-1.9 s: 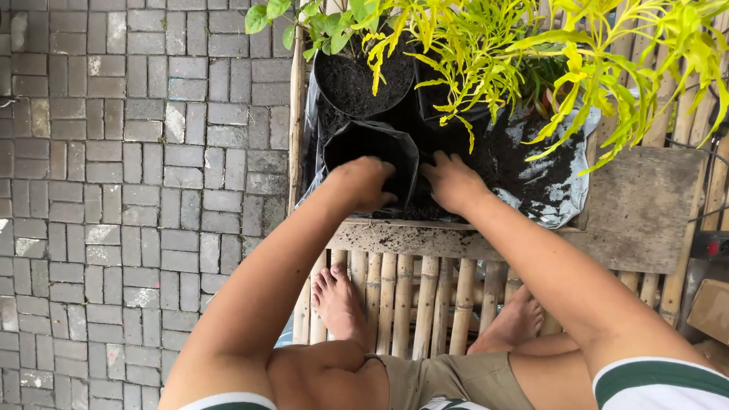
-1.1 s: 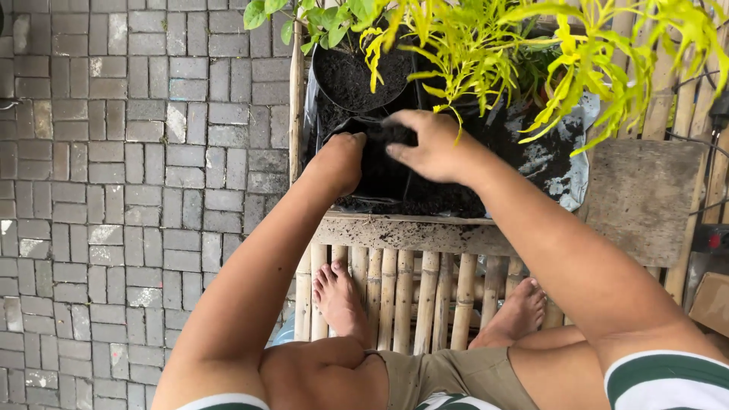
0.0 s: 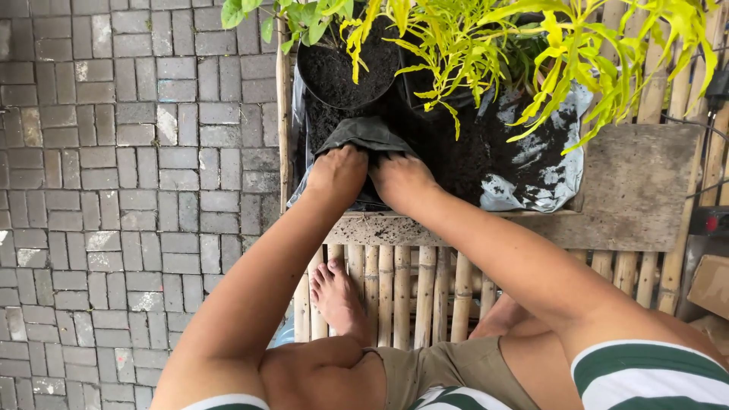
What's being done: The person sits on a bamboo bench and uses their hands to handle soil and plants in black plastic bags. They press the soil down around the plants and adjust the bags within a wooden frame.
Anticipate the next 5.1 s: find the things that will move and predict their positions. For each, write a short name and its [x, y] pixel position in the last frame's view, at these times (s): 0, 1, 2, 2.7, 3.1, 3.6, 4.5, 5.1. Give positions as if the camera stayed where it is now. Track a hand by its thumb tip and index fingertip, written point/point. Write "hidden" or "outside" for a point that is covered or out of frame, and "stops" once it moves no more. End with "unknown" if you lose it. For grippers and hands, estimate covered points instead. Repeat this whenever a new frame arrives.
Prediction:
left hand: [352, 170]/[355, 170] [358, 174]/[364, 170] [410, 178]/[403, 181] [395, 166]/[390, 163] [365, 173]/[374, 154] [392, 196]/[380, 130] [342, 163]/[350, 153] [347, 173]/[349, 176]
right hand: [376, 177]/[381, 177] [446, 159]/[448, 127] [446, 199]/[437, 156] [449, 156]/[443, 133] [436, 189]/[424, 161] [449, 189]/[433, 166] [388, 152]/[378, 132] [385, 167]/[381, 168]

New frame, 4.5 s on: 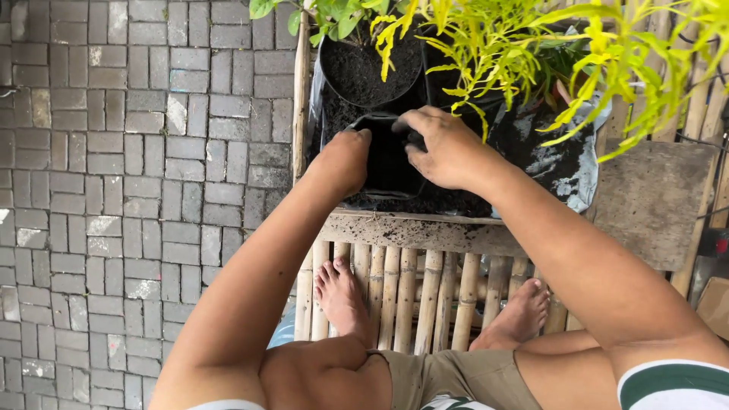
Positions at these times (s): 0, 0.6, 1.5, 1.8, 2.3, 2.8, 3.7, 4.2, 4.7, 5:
black plastic planting bag: [385, 156] [383, 152] [384, 153] [381, 152] [391, 152] [402, 156] [459, 162] [441, 171] [458, 170] [458, 170]
left hand: [356, 160]/[364, 150] [358, 171]/[361, 174] [374, 184]/[375, 188] [399, 186]/[390, 179] [386, 163]/[382, 166] [359, 156]/[371, 134] [425, 157]/[436, 118] [373, 143]/[378, 131] [351, 162]/[356, 132] [354, 163]/[360, 130]
right hand: [405, 152]/[395, 131] [398, 168]/[393, 168] [398, 162]/[386, 151] [411, 156]/[405, 159] [409, 168]/[406, 161] [446, 174]/[443, 150] [460, 192]/[457, 188] [406, 163]/[398, 147] [378, 181]/[388, 150] [349, 197]/[372, 147]

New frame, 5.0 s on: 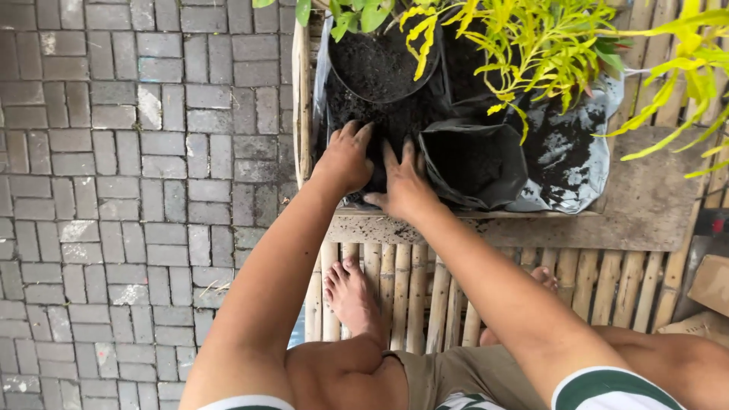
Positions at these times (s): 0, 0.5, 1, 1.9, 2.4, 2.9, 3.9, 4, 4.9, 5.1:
black plastic planting bag: [475, 164] [475, 164] [475, 164] [475, 164] [475, 164] [466, 159] [463, 159] [464, 160] [462, 162] [460, 166]
left hand: [367, 162]/[370, 125] [371, 166]/[366, 132] [369, 176]/[369, 132] [471, 171]/[481, 114] [468, 184]/[480, 137] [453, 187]/[450, 186] [442, 182]/[442, 178] [447, 183]/[445, 183] [445, 184]/[442, 184] [438, 184]/[434, 186]
right hand: [367, 199]/[388, 145] [376, 189]/[380, 138] [386, 173]/[381, 135] [475, 173]/[490, 124] [487, 177]/[491, 129] [479, 174]/[460, 156] [480, 184]/[471, 171] [479, 183]/[472, 173] [487, 182]/[480, 182] [483, 186]/[475, 185]

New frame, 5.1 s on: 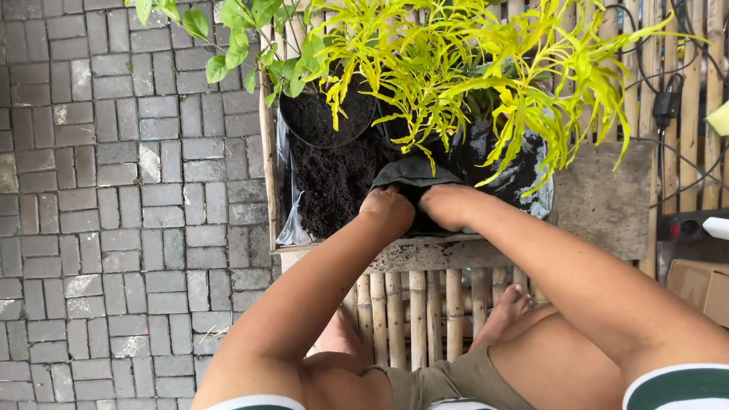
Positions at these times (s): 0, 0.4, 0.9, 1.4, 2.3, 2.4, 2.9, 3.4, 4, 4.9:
left hand: [398, 212]/[397, 214] [401, 213]/[400, 220] [397, 204]/[395, 204] [396, 211]/[394, 214] [398, 212]/[400, 216] [394, 197]/[409, 207] [381, 195]/[397, 189] [316, 181]/[323, 161] [324, 189]/[331, 176] [317, 185]/[330, 172]
right hand: [435, 210]/[430, 210] [435, 189]/[424, 186] [433, 211]/[422, 208] [427, 216]/[416, 206] [429, 211]/[427, 207] [432, 214]/[433, 209] [456, 187]/[454, 177] [354, 230]/[341, 207] [324, 213]/[333, 172] [329, 196]/[335, 160]

